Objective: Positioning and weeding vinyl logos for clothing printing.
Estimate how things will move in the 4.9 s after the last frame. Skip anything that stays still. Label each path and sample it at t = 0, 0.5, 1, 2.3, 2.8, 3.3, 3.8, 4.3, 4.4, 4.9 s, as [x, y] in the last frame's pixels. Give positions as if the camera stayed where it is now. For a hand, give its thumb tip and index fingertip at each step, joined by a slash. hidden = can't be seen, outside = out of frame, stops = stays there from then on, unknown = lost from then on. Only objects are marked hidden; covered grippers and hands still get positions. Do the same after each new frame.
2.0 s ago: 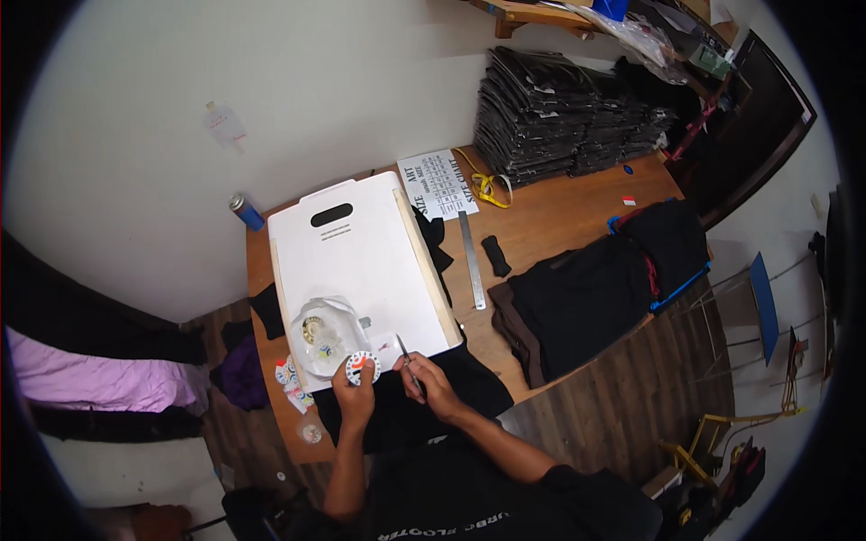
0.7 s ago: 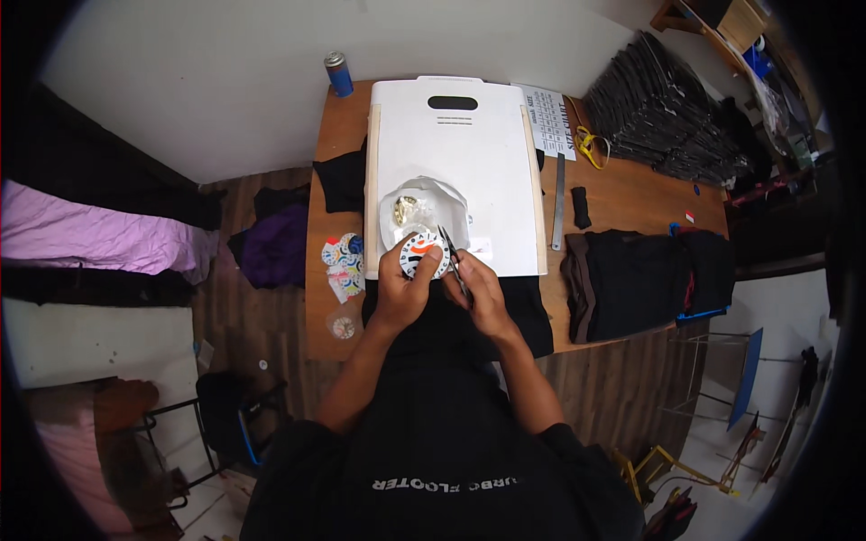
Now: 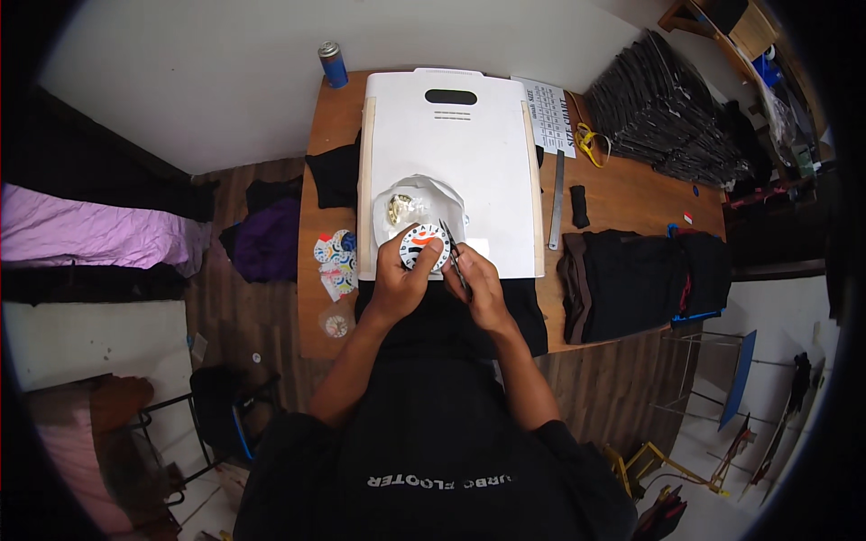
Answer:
black thread snips: [455, 257] [462, 272] [461, 281] [469, 285] [466, 290] [475, 278] [472, 290] [468, 302] [469, 302] [474, 297]
round white logo patch with orange and black arcs: [425, 249] [429, 265] [430, 271] [438, 280] [437, 284] [440, 291] stops
left hand: [431, 238]/[433, 243] [435, 256]/[438, 260] [435, 262]/[438, 266] [445, 267]/[446, 272] [444, 274]/[447, 276] [447, 281]/[448, 282] stops
right hand: [458, 251]/[437, 267] [465, 265]/[445, 285] [463, 275]/[443, 293] [472, 280]/[452, 298] [470, 288]/[449, 303] [473, 287]/[457, 294] [460, 296]/[448, 297] [476, 298]/[447, 311] stops

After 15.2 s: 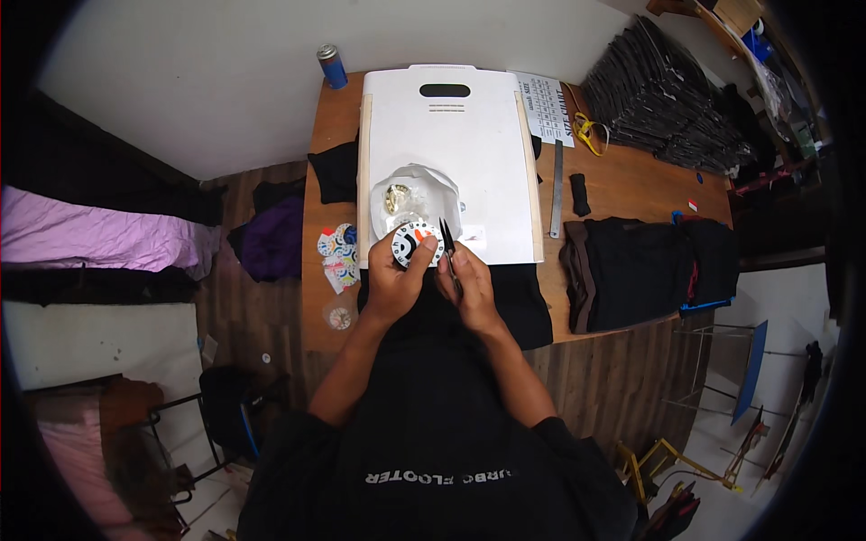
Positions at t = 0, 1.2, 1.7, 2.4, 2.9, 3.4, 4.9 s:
black thread snips: [449, 253] [455, 251] [469, 241] [472, 220] [437, 245] [432, 255] [439, 255]
round white logo patch with orange and black arcs: [417, 245] [421, 251] [425, 243] [407, 233] [402, 232] [400, 244] [408, 245]
left hand: [426, 235]/[427, 242] [431, 243]/[430, 250] [431, 232]/[433, 237] [413, 223]/[416, 224] [408, 221]/[411, 225] [410, 233]/[412, 235] [417, 235]/[421, 236]
right hand: [453, 248]/[435, 269] [454, 248]/[438, 262] [444, 249]/[441, 242] [452, 217]/[440, 220] [442, 239]/[419, 257] [437, 249]/[416, 269] [442, 250]/[427, 271]

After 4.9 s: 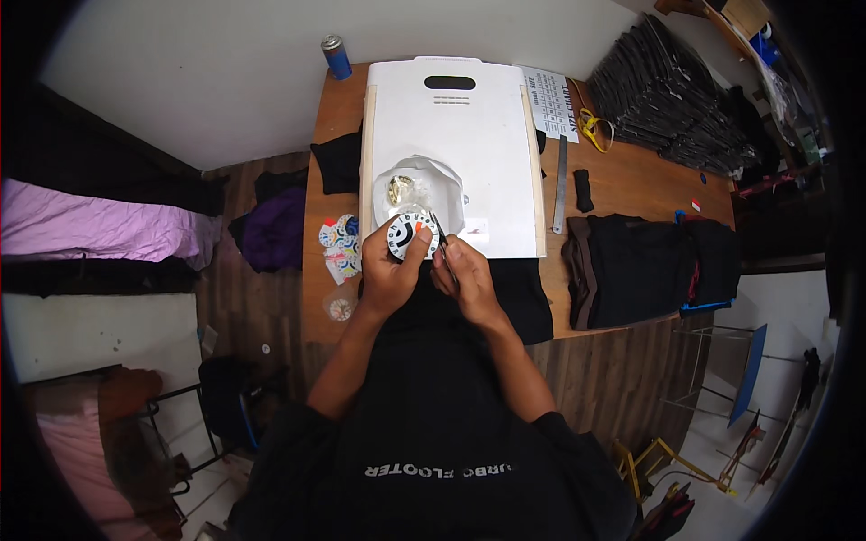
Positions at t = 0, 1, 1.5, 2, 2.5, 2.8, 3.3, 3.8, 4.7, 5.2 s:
black thread snips: [444, 246] [446, 245] [444, 244] [448, 243] [447, 245] [447, 244] [450, 243] [449, 240] [460, 249] [434, 280]
round white logo patch with orange and black arcs: [413, 235] [412, 234] [415, 235] [416, 235] [415, 234] [416, 235] [415, 236] [417, 237] [416, 245] [411, 273]
left hand: [422, 225]/[426, 226] [420, 221]/[424, 222] [423, 223]/[426, 222] [426, 224]/[430, 225] [426, 225]/[430, 226] [426, 225]/[430, 224] [426, 223]/[428, 225] [428, 224]/[429, 228] [426, 247]/[429, 243] [411, 286]/[415, 282]
right hand: [446, 241]/[431, 262] [450, 238]/[433, 260] [448, 241]/[431, 260] [451, 239]/[435, 261] [451, 240]/[435, 263] [449, 240]/[435, 263] [453, 236]/[438, 259] [453, 234]/[439, 261] [435, 257]/[435, 252] [426, 289]/[416, 285]

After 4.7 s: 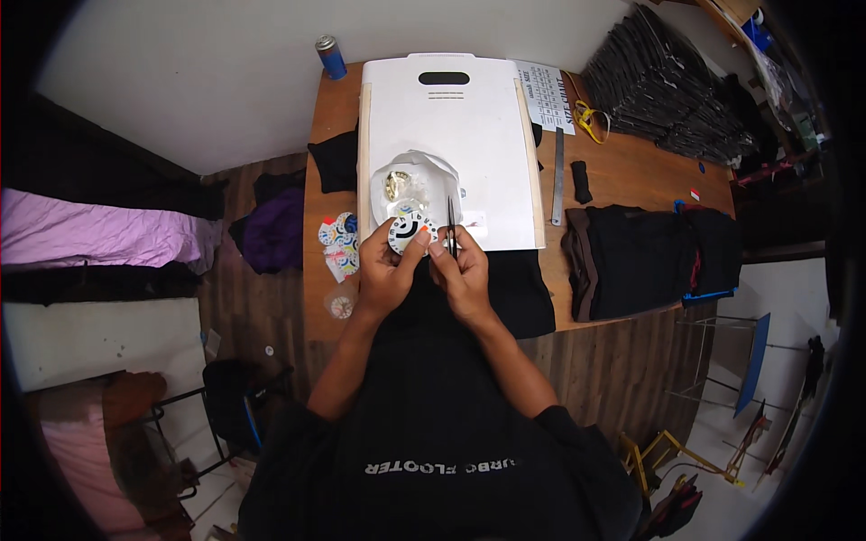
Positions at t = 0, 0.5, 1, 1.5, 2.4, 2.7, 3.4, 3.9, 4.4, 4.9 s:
black thread snips: [452, 231] [427, 261] [426, 260] [425, 263] [420, 285] [375, 300] [321, 272] [322, 278] [335, 290] [374, 293]
round white logo patch with orange and black arcs: [413, 235] [414, 257] [411, 257] [418, 258] [329, 232] stops
left hand: [418, 230]/[421, 226] [404, 268]/[408, 264] [397, 255]/[400, 253] [398, 254]/[393, 256] [292, 244]/[298, 243] [278, 232]/[278, 229] [282, 265]/[272, 249] [284, 261]/[280, 250] [289, 263]/[285, 252] [294, 260]/[282, 243]
right hand: [427, 239]/[427, 235] [419, 271]/[409, 268] [419, 267]/[405, 268] [435, 252]/[421, 281] [418, 279]/[411, 298] [376, 293]/[372, 310] [318, 265]/[319, 280] [320, 271]/[321, 286] [333, 283]/[333, 298] [371, 284]/[365, 298]

